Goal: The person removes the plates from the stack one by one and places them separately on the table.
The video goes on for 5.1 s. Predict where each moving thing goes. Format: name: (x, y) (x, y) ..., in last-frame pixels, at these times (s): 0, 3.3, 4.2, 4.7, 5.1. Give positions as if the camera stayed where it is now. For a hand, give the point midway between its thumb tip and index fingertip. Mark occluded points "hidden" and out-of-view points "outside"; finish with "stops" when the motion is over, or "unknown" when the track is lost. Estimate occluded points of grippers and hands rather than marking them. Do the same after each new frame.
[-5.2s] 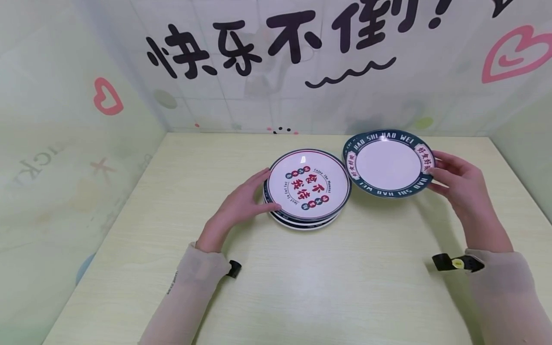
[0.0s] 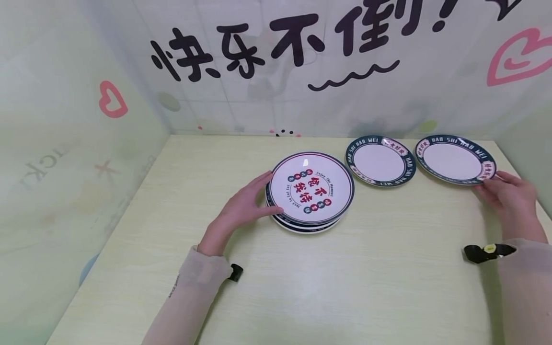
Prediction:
right hand: (476, 173) (443, 162) (415, 160) (399, 158) (388, 159)

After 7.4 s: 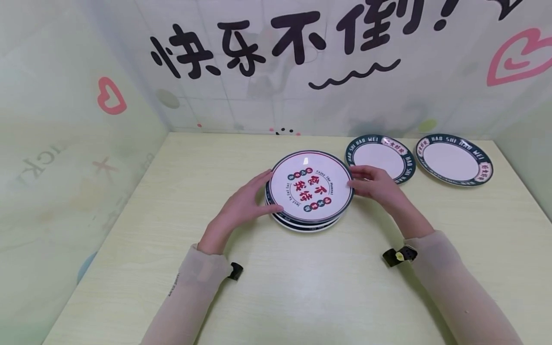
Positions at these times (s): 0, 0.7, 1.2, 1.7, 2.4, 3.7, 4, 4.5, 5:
white plate with large red Chinese characters: (311, 186) (311, 186) (311, 186) (311, 186) (316, 185) (325, 182) (327, 182) (334, 181) (343, 181)
right hand: (339, 175) (339, 177) (340, 178) (340, 178) (343, 175) (355, 171) (357, 170) (364, 169) (374, 170)

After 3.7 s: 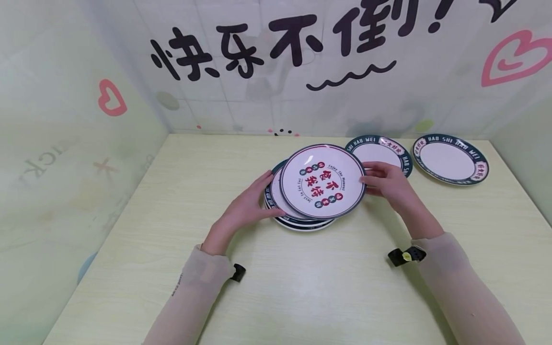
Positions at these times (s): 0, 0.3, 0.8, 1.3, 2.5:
white plate with large red Chinese characters: (323, 182) (325, 182) (332, 180) (340, 180) (365, 179)
right hand: (352, 171) (355, 170) (362, 169) (371, 170) (396, 171)

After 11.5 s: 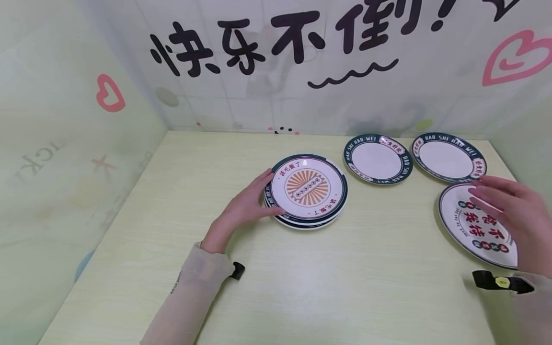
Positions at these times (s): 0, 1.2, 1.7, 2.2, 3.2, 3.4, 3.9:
right hand: (468, 179) (408, 168) (389, 168) (377, 168) (351, 177) (347, 176) (336, 181)

